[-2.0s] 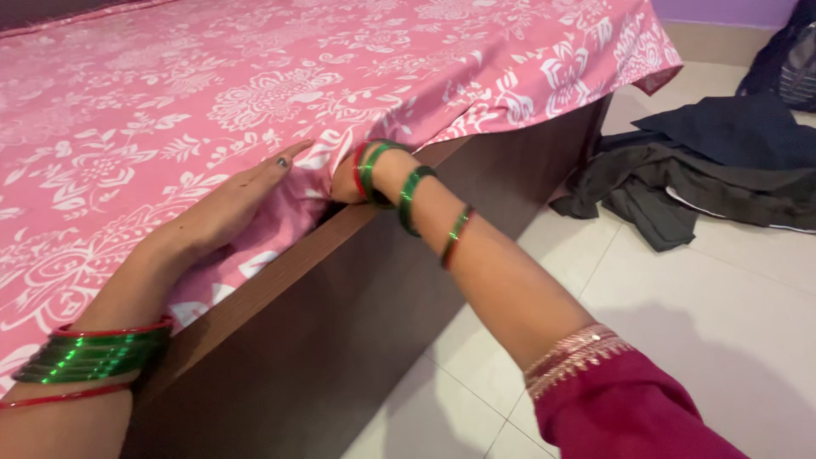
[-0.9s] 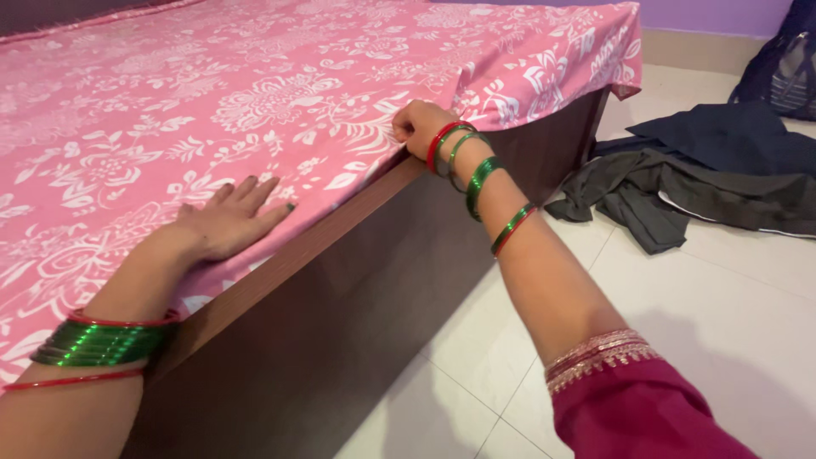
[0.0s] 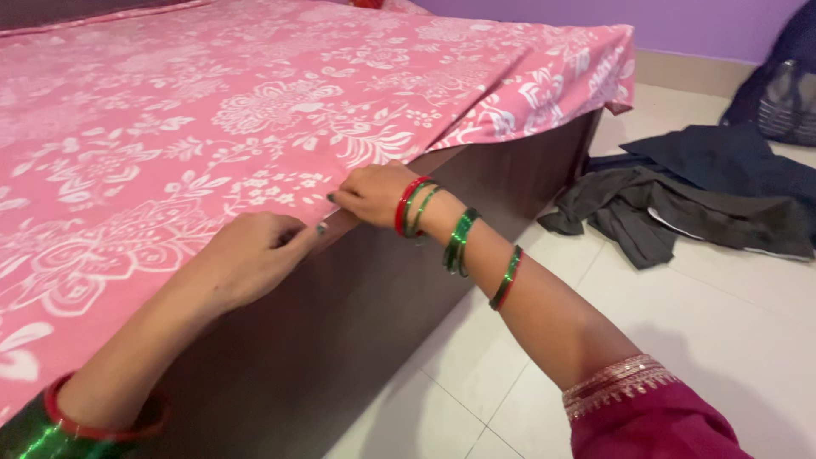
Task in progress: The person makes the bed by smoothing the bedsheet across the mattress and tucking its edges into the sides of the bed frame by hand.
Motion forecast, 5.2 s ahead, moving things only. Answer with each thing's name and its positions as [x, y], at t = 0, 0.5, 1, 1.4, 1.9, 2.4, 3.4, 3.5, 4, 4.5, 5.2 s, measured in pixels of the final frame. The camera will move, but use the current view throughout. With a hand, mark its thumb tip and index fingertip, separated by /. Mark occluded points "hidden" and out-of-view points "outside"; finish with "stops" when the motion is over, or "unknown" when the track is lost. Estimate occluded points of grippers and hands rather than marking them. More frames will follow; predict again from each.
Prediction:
pink floral bedsheet: [268, 108] [179, 145] [117, 159] [13, 207] outside [139, 163] [323, 110] [329, 112] [333, 101] [351, 78] [356, 48]
left hand: [318, 242]/[300, 252] [199, 332]/[184, 323] [2, 447]/outside outside outside [81, 411]/[75, 386] [304, 280]/[268, 255] [300, 279]/[265, 256] [272, 260]/[251, 261] [385, 144]/[373, 121] [394, 162]/[381, 138]
right hand: [334, 198]/[353, 208] [204, 296]/[230, 293] [66, 408]/[77, 379] outside/[36, 409] outside [255, 231]/[298, 242] [329, 188]/[346, 213] [329, 188]/[342, 212] [326, 192]/[339, 219] [340, 195]/[358, 223] [413, 142]/[416, 126]

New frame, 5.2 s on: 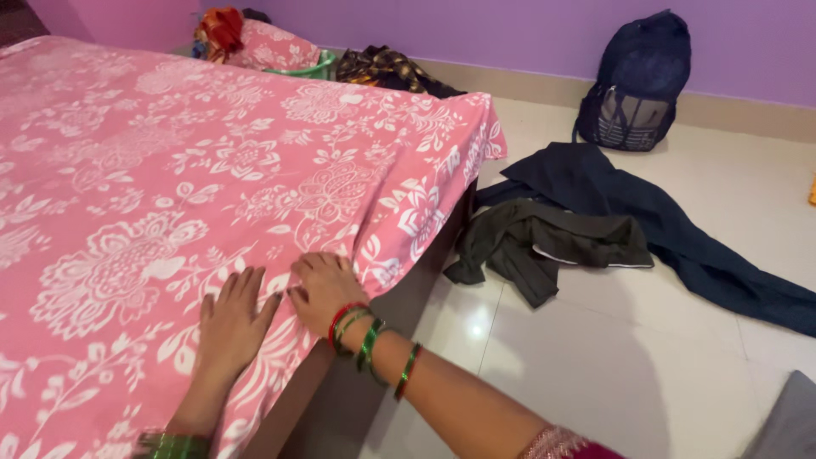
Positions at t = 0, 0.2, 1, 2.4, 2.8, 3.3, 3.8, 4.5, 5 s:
pink floral bedsheet: [204, 191] [218, 183] [221, 223] [311, 213] [264, 219] [191, 234] [163, 240] [308, 218] [325, 218]
left hand: [276, 301]/[257, 270] [281, 300]/[259, 271] [307, 315]/[293, 283] [301, 246]/[277, 258] [269, 234]/[275, 255] [294, 267]/[295, 239] [307, 256]/[308, 245] [277, 287]/[260, 274] [300, 265]/[268, 263]
right hand: [290, 294]/[292, 269] [296, 287]/[300, 273] [349, 213]/[357, 194] [393, 199]/[397, 188] [365, 219]/[363, 217] [364, 200]/[370, 201] [304, 262]/[305, 258] [383, 301]/[365, 271] [386, 262]/[378, 259]

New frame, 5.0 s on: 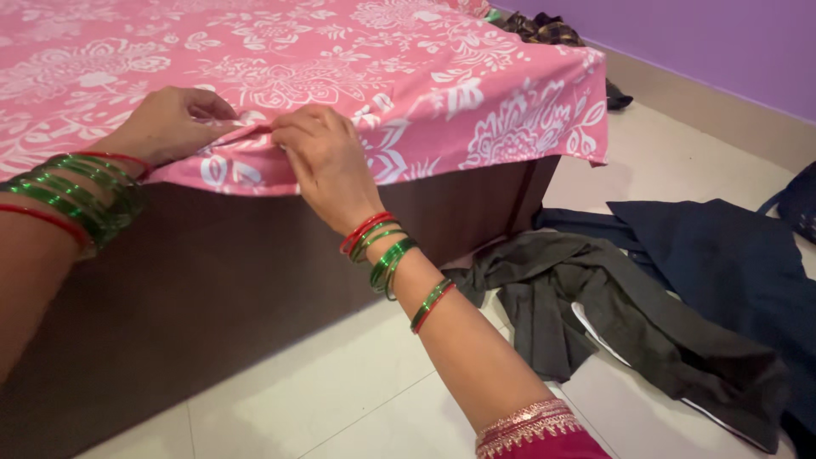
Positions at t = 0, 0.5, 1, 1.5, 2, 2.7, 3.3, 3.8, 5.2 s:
pink floral bedsheet: [268, 77] [233, 52] [142, 33] [150, 43] [183, 25] [141, 20] [132, 19] [76, 24] outside
left hand: [242, 130]/[225, 120] [229, 118]/[234, 111] [229, 123]/[233, 105] [191, 127]/[188, 111] [196, 139]/[204, 124] [200, 92]/[196, 92] [198, 95]/[194, 85] [98, 165]/[92, 118] [65, 128]/[74, 122]
right hand: [286, 147]/[280, 139] [291, 171]/[285, 167] [230, 137]/[228, 128] [229, 131]/[229, 131] [216, 154]/[206, 129] [127, 193]/[125, 150] [172, 163]/[181, 157] [161, 148]/[197, 167] [69, 147]/[123, 171]

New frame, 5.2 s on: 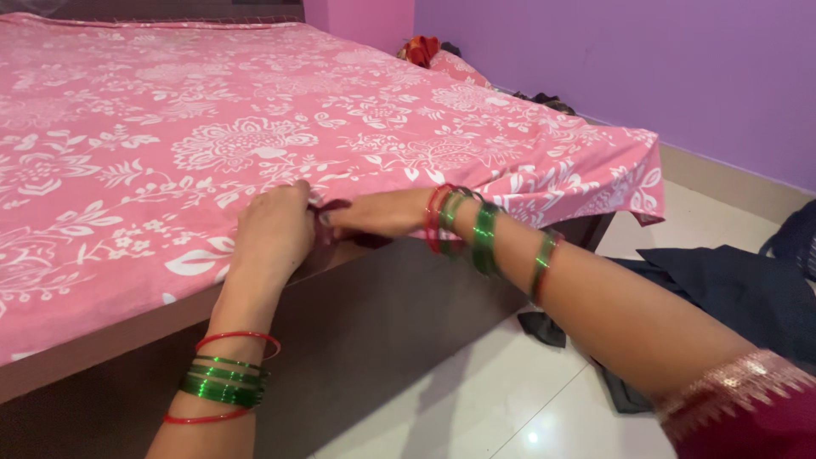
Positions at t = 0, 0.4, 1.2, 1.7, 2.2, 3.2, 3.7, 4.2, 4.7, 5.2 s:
pink floral bedsheet: [281, 128] [316, 136] [327, 136] [306, 135] [306, 135] [291, 131] [299, 131] [297, 132] [299, 131] [281, 137]
left hand: [303, 209]/[300, 204] [307, 196]/[304, 187] [313, 209]/[303, 193] [344, 231]/[344, 187] [327, 217]/[334, 181] [340, 224]/[336, 182] [334, 224]/[330, 178] [276, 260]/[272, 203] [256, 264]/[268, 203] [176, 254]/[211, 185]
right hand: [330, 225]/[341, 242] [321, 242]/[331, 252] [332, 230]/[347, 237] [372, 221]/[379, 211] [353, 242]/[359, 251] [354, 233]/[359, 237] [337, 243]/[350, 248] [329, 233]/[334, 233] [343, 223]/[307, 187] [292, 222]/[263, 187]

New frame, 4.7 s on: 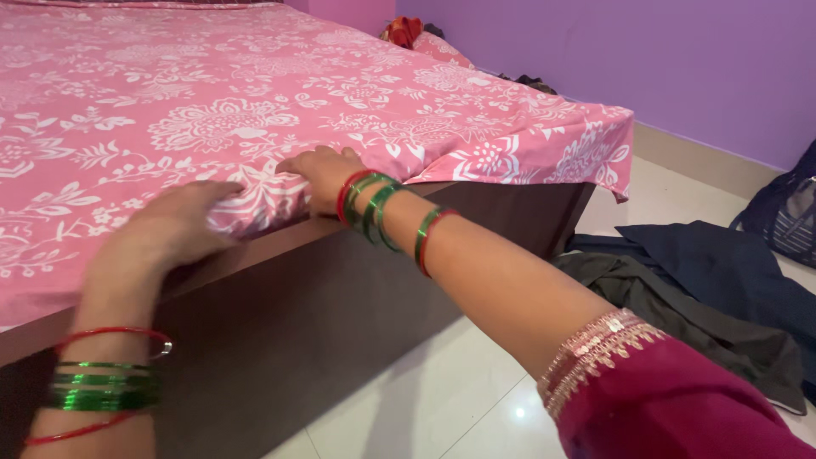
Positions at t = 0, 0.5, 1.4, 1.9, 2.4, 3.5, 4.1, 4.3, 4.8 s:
pink floral bedsheet: [268, 108] [247, 114] [233, 123] [252, 125] [263, 127] [260, 128] [246, 118] [267, 117] [267, 114]
left hand: [230, 246]/[240, 183] [144, 236]/[177, 165] [167, 247]/[182, 170] [143, 252]/[159, 178] [67, 280]/[99, 195] [149, 254]/[176, 176] [155, 252]/[193, 178] [188, 256]/[206, 177] [179, 252]/[186, 180]
right hand: [319, 203]/[280, 168] [264, 201]/[232, 166] [201, 242]/[226, 238] [146, 259]/[149, 233] [107, 301]/[116, 309] [143, 257]/[145, 245] [165, 263]/[161, 253] [159, 262]/[155, 254] [193, 260]/[190, 258]

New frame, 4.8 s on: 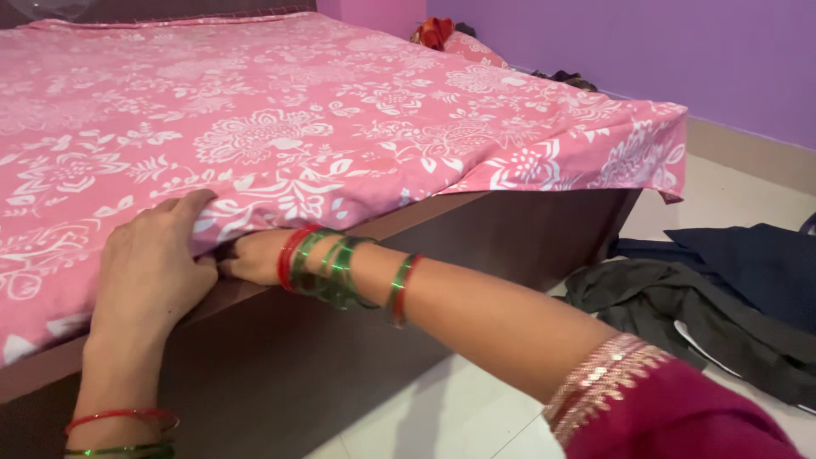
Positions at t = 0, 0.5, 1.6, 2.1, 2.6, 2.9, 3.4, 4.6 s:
pink floral bedsheet: [287, 128] [302, 124] [253, 125] [260, 125] [270, 126] [269, 125] [270, 120] [270, 130]
left hand: [201, 263]/[208, 193] [280, 193]/[300, 163] [285, 207]/[286, 146] [281, 222]/[295, 154] [282, 217]/[306, 161] [277, 222]/[304, 169] [290, 220]/[285, 169] [272, 202]/[287, 166]
right hand: [217, 270]/[215, 268] [247, 239]/[246, 237] [305, 218]/[305, 225] [335, 222]/[339, 229] [340, 218]/[349, 224] [381, 205]/[399, 221] [329, 231]/[340, 235] [291, 236]/[301, 244]

